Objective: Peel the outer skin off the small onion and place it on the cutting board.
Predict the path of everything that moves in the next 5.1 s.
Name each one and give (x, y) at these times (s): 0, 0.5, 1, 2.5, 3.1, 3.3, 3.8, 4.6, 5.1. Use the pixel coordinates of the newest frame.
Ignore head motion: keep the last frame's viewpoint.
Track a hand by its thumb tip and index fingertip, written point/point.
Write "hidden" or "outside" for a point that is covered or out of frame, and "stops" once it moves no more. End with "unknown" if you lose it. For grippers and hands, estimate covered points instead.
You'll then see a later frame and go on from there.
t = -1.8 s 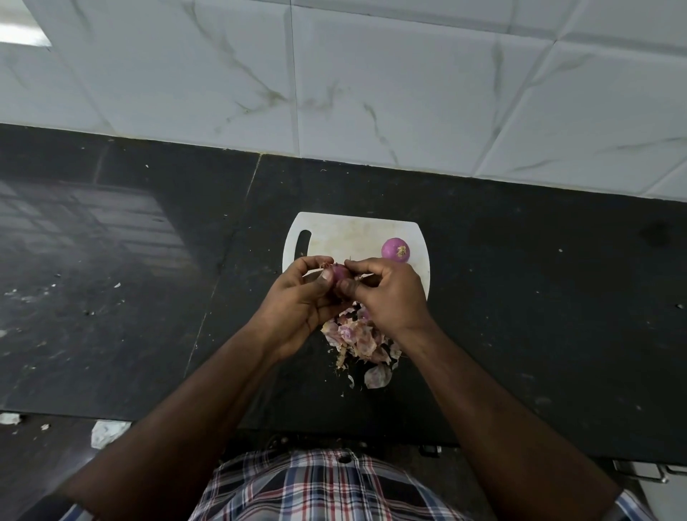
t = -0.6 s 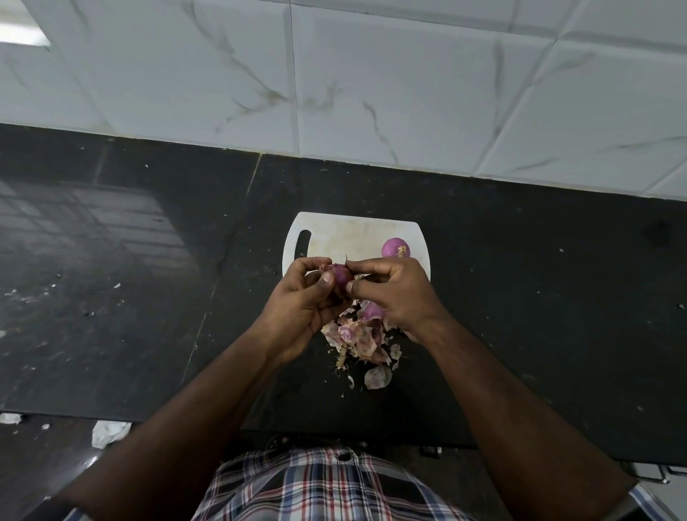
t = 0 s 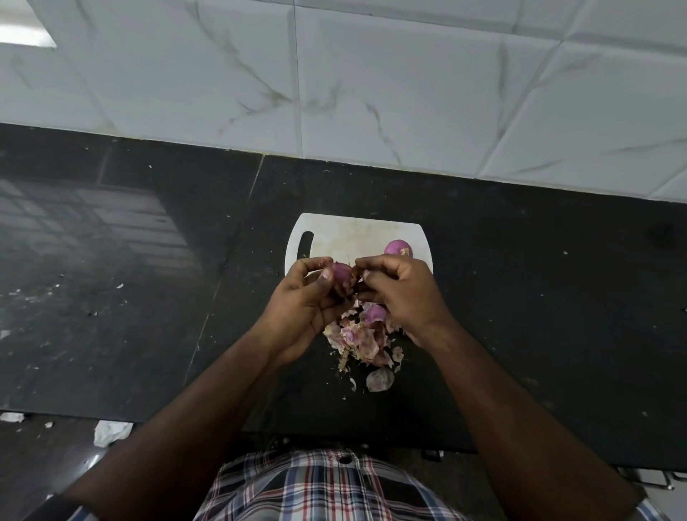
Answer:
left hand: (331, 272)/(334, 265) (333, 273)/(341, 263) (321, 271)/(338, 262) (337, 284)/(342, 272) (339, 281)/(339, 275) (343, 279)/(340, 274) (341, 278)/(338, 272) (326, 271)/(336, 267) (334, 279)/(341, 268)
right hand: (367, 274)/(354, 263) (355, 281)/(354, 274) (376, 285)/(371, 274) (343, 301)/(347, 284) (341, 297)/(343, 277) (342, 295)/(345, 283) (340, 295)/(347, 281) (358, 283)/(356, 275) (361, 285)/(354, 278)

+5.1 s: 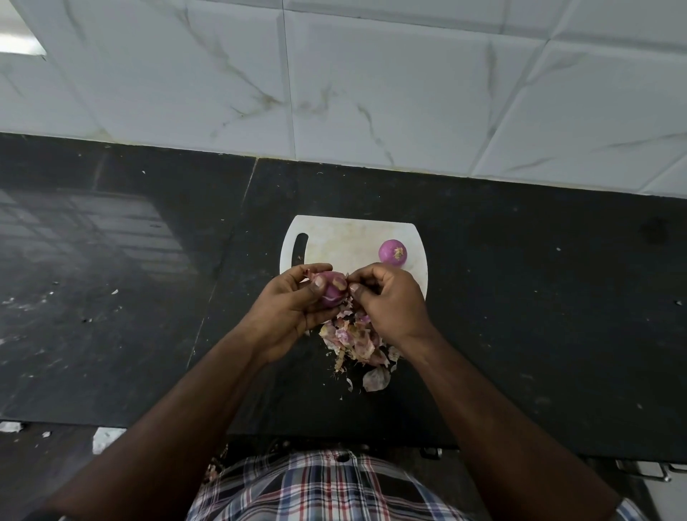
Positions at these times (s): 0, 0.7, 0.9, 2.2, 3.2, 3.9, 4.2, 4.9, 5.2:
left hand: (327, 280)/(334, 269) (334, 289)/(337, 268) (326, 282)/(328, 261) (340, 288)/(346, 270) (338, 282)/(343, 268) (333, 285)/(341, 271) (328, 276)/(338, 268) (325, 282)/(330, 270) (325, 282)/(333, 269)
right hand: (355, 285)/(348, 278) (354, 289)/(347, 278) (357, 286)/(347, 285) (343, 301)/(337, 275) (347, 297)/(345, 277) (352, 296)/(351, 280) (359, 287)/(353, 280) (365, 307)/(353, 294) (347, 298)/(353, 272)

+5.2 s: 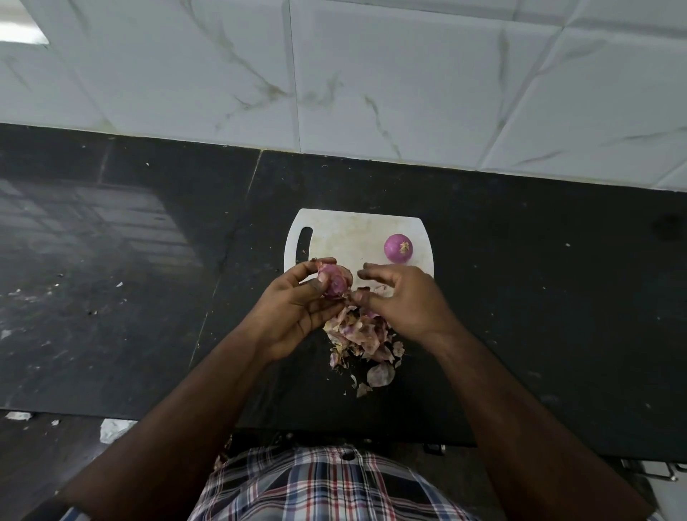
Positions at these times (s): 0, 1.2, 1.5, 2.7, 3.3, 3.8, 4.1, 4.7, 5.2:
small red onion: (335, 280) (342, 287) (343, 290) (339, 294) (340, 292) (345, 292) (342, 287) (330, 280) (339, 277)
left hand: (330, 277)/(338, 264) (336, 284)/(346, 265) (339, 285)/(343, 275) (340, 293)/(346, 274) (343, 293)/(349, 275) (342, 290)/(347, 276) (337, 283)/(340, 269) (319, 273)/(324, 258) (335, 280)/(336, 261)
right hand: (352, 293)/(358, 267) (368, 280)/(353, 272) (349, 294)/(345, 274) (357, 282)/(347, 275) (351, 284)/(349, 278) (362, 278)/(359, 268) (352, 273)/(352, 267) (364, 295)/(364, 288) (337, 288)/(338, 255)

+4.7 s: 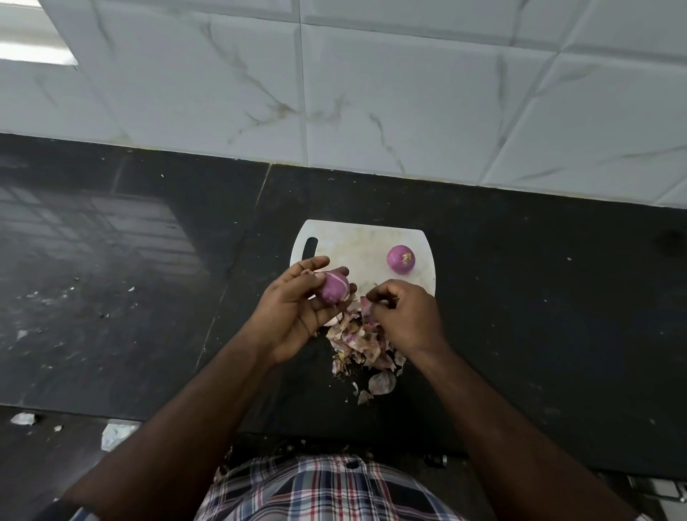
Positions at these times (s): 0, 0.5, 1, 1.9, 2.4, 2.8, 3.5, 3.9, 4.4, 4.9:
small red onion: (334, 287) (343, 284) (345, 295) (342, 297) (334, 295) (338, 298) (341, 301) (343, 305) (328, 291) (330, 288)
purple onion skin layer: hidden hidden hidden (360, 282) (363, 289) (367, 295) (372, 290) (375, 287) (372, 289) (370, 336)
left hand: (324, 280)/(329, 266) (338, 287)/(340, 269) (346, 302)/(348, 281) (350, 307)/(347, 284) (333, 293)/(333, 279) (337, 290)/(336, 284) (339, 301)/(340, 286) (336, 306)/(345, 285) (316, 291)/(334, 276) (322, 282)/(336, 271)
right hand: (366, 302)/(366, 296) (340, 294)/(342, 262) (342, 298)/(347, 276) (355, 276)/(363, 274) (356, 298)/(356, 272) (351, 301)/(348, 278) (359, 296)/(351, 278) (364, 294)/(358, 278) (359, 294)/(365, 278) (373, 304)/(352, 298)

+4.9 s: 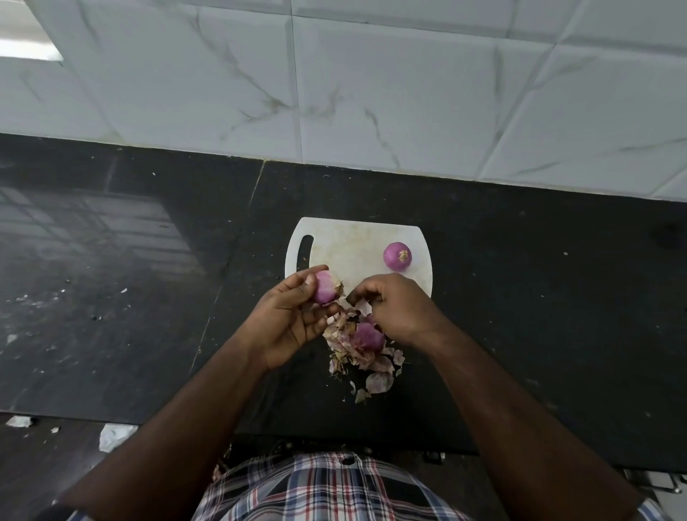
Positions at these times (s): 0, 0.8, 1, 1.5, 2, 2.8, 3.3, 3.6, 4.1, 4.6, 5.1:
small red onion: (325, 287) (322, 281) (323, 285) (321, 286) hidden hidden (333, 287) (337, 285) (342, 291) stops
left hand: (317, 282)/(331, 270) (318, 272)/(327, 269) (318, 268)/(327, 278) (312, 256)/(331, 290) (343, 266)/(362, 277) (345, 272)/(358, 293) (328, 262)/(345, 293) (328, 259)/(351, 292) (337, 265)/(349, 298) (331, 265)/(347, 303) (331, 261)/(350, 297)
right hand: (370, 303)/(348, 297) (341, 287)/(348, 306) (343, 303)/(350, 265) (341, 283)/(351, 291) (345, 209)/(333, 214) (322, 219)/(311, 223) (357, 281)/(350, 265) (359, 283)/(351, 265) (353, 288)/(355, 286) (351, 287)/(342, 283) (367, 282)/(357, 283)

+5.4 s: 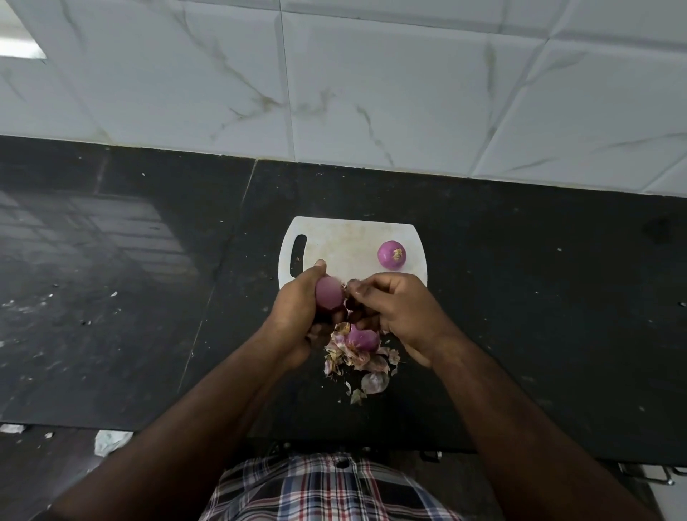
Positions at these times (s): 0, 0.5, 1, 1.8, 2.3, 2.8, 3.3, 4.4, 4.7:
small red onion: (330, 292) (336, 301) (318, 300) (332, 300) (355, 305) (369, 278) (361, 270) (342, 254) (348, 251)
left hand: (322, 262)/(341, 300) (324, 269)/(342, 294) (312, 267)/(330, 301) (314, 253)/(344, 298) (346, 261)/(360, 292) (372, 232)/(353, 267) (300, 158)/(306, 210) (338, 260)/(350, 241) (345, 249)/(353, 237)
right hand: (351, 284)/(348, 299) (347, 303)/(346, 301) (369, 277)/(367, 268) (324, 201)/(311, 210) (362, 230)/(340, 247) (379, 244)/(359, 250) (373, 226)/(360, 234) (401, 225)/(395, 237) (389, 288)/(386, 277)

